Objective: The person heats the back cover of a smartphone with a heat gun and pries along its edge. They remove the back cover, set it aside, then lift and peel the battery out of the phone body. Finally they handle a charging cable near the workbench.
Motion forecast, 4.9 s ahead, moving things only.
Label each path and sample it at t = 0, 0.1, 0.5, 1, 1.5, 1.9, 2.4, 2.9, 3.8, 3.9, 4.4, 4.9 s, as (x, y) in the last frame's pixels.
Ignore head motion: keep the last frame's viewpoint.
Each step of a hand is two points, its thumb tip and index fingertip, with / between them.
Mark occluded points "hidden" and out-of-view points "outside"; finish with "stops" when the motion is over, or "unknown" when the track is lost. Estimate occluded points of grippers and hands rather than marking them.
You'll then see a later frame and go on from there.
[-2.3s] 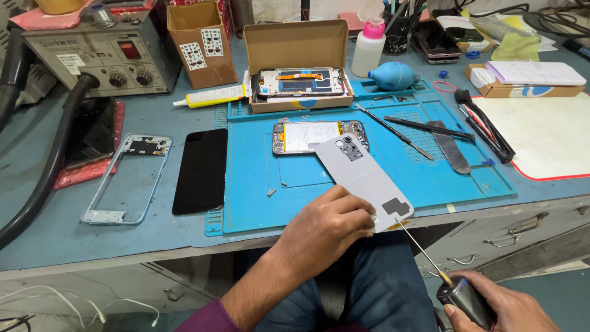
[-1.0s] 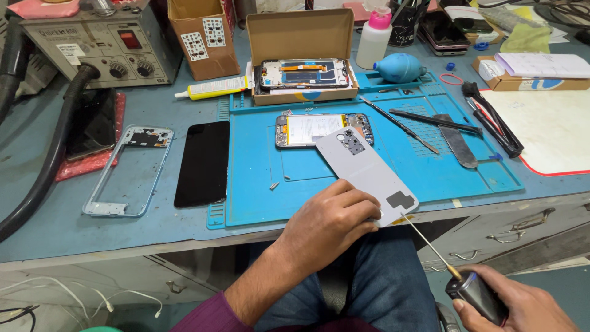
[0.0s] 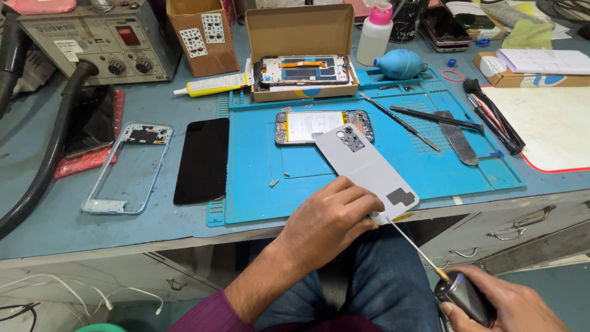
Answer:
dark electric rotary tool with thin metal rod: (466, 299) (467, 297) (465, 297) (473, 296) (461, 302) (470, 296) (469, 300) (452, 326) outside (460, 330) (450, 324) (446, 323)
left hand: (377, 231)/(377, 211) (376, 231)/(378, 212) (376, 231)/(377, 210) (375, 231)/(377, 208) (376, 230)/(378, 207) (376, 232)/(378, 208) (380, 236)/(382, 209) (366, 306)/(350, 296) (254, 252)/(260, 241) (257, 230)/(264, 216) (266, 184)/(265, 177) (275, 183)/(268, 175)
right hand: (447, 309)/(453, 268) (449, 308)/(456, 273) (446, 309)/(454, 271) (454, 305)/(459, 267) (441, 313)/(445, 274) (448, 303)/(457, 266) (449, 312)/(454, 272) outside/(441, 311) (461, 331)/(448, 325) (457, 328)/(445, 323) (446, 320)/(436, 319) (446, 324)/(433, 315)

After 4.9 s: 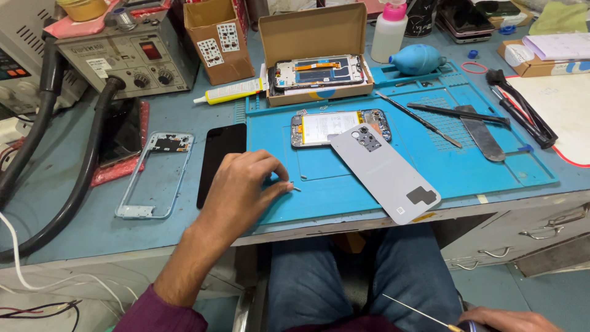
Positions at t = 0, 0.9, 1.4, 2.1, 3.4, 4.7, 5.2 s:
phone back cover, light blue with grey inside: (385, 173) (385, 173) (385, 173) (385, 173) (388, 174) (392, 174) (401, 179)
dark electric rotary tool with thin metal rod: (472, 326) (467, 326) (472, 329) (461, 324) (461, 325) (467, 329) (490, 268)
left hand: (290, 188)/(283, 180) (301, 179)/(294, 176) (306, 178)/(305, 174) (303, 174)/(304, 162) (340, 146)/(341, 145) (350, 156)/(351, 153) (390, 155)/(394, 151)
right hand: (472, 327)/(457, 317) (467, 324)/(453, 316) (464, 330)/(450, 317) (464, 324)/(452, 318) (464, 321)/(448, 313) (469, 329)/(455, 315) (473, 276)/(479, 238)

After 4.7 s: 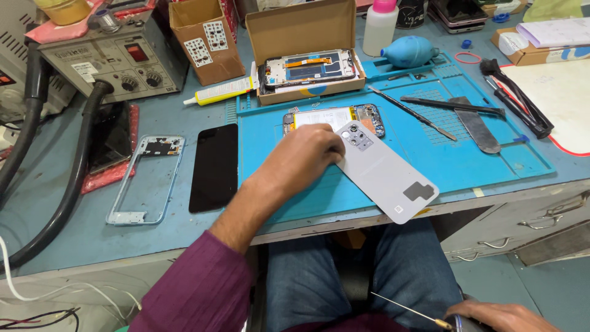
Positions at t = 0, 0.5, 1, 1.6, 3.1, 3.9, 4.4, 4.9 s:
dark electric rotary tool with thin metal rod: (466, 324) (484, 263) (426, 162) (442, 149) (452, 155) stops
left hand: (338, 156)/(339, 152) (378, 154)/(381, 150) (366, 154)/(374, 146) (367, 156)/(373, 150) (241, 177)/(248, 159) (178, 289)/(179, 283) (197, 315)/(200, 301) (196, 323)/(199, 310)
right hand: (467, 326)/(453, 312) (467, 275)/(473, 236) (393, 164)/(411, 136) (414, 153)/(434, 118) (281, 197)/(280, 180) (243, 193)/(243, 183) (227, 191)/(229, 185) (233, 191)/(234, 184)

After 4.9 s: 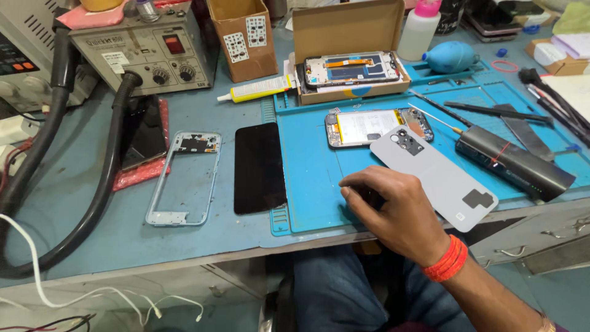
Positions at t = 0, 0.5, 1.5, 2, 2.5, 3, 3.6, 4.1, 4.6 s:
phone back cover, light blue with grey inside: (434, 177) (434, 177) (431, 152) (418, 142) (398, 154) (399, 150) (411, 153) stops
left hand: outside/(245, 319) (248, 305)/(249, 293) (456, 104)/(427, 84) (428, 40)/(409, 69) (377, 52)/(387, 68) (375, 40)/(387, 60) (395, 66)/(391, 61) (403, 69)/(401, 72) (416, 68)/(408, 61)
right hand: (347, 192)/(344, 184) (397, 191)/(393, 183) (444, 148)/(485, 83) (441, 123)/(474, 68) (418, 145)/(418, 114) (413, 149)/(413, 122) (430, 145)/(433, 119) (428, 140)/(440, 110) (428, 137)/(436, 108)

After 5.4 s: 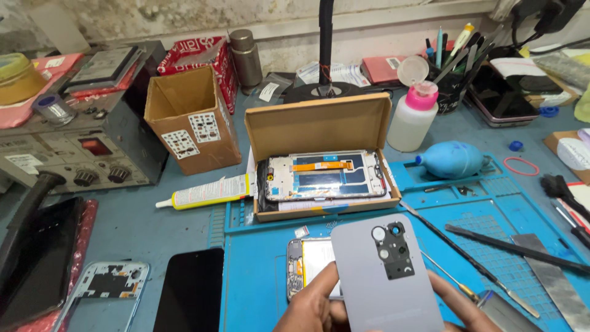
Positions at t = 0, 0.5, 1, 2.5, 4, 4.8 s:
phone back cover, light blue with grey inside: (384, 284) (388, 280) (380, 285) outside outside outside
left hand: (366, 302)/(364, 252) (348, 280)/(366, 267) (348, 303)/(331, 229) outside outside outside
right hand: (430, 309)/(421, 272) (419, 311)/(414, 269) (417, 324)/(415, 277) outside outside outside

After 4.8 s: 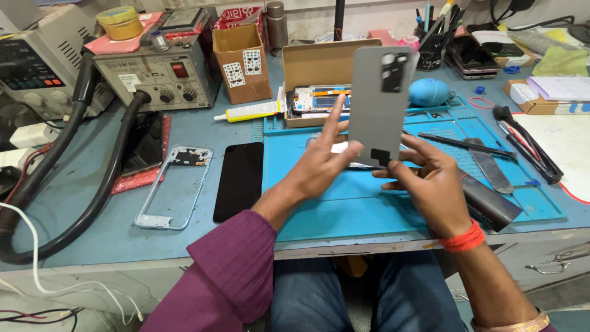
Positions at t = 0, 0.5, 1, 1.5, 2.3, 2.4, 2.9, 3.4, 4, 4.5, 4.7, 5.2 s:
phone back cover, light blue with grey inside: (380, 107) (375, 119) (378, 138) (384, 148) (384, 150) (384, 150) (385, 150) (384, 149) (377, 137) (372, 147) (361, 113) (316, 101)
left hand: (355, 143)/(339, 100) (357, 149)/(367, 143) (361, 162)/(370, 154) (360, 170)/(371, 161) (360, 171)/(370, 163) (360, 171)/(370, 163) (362, 173)/(371, 163) (361, 167)/(371, 160) (356, 152)/(362, 135) (371, 185)/(354, 113) (355, 151)/(354, 109) (309, 116)/(321, 97)
right hand: (389, 164)/(388, 134) (384, 167)/(393, 132) (383, 170)/(397, 128) (381, 172)/(396, 124) (381, 174)/(401, 120) (381, 174)/(401, 121) (381, 173)/(386, 141) (383, 174)/(384, 154) (388, 169)/(398, 140) (382, 181)/(393, 147) (389, 174)/(392, 155) (389, 168)/(386, 152)

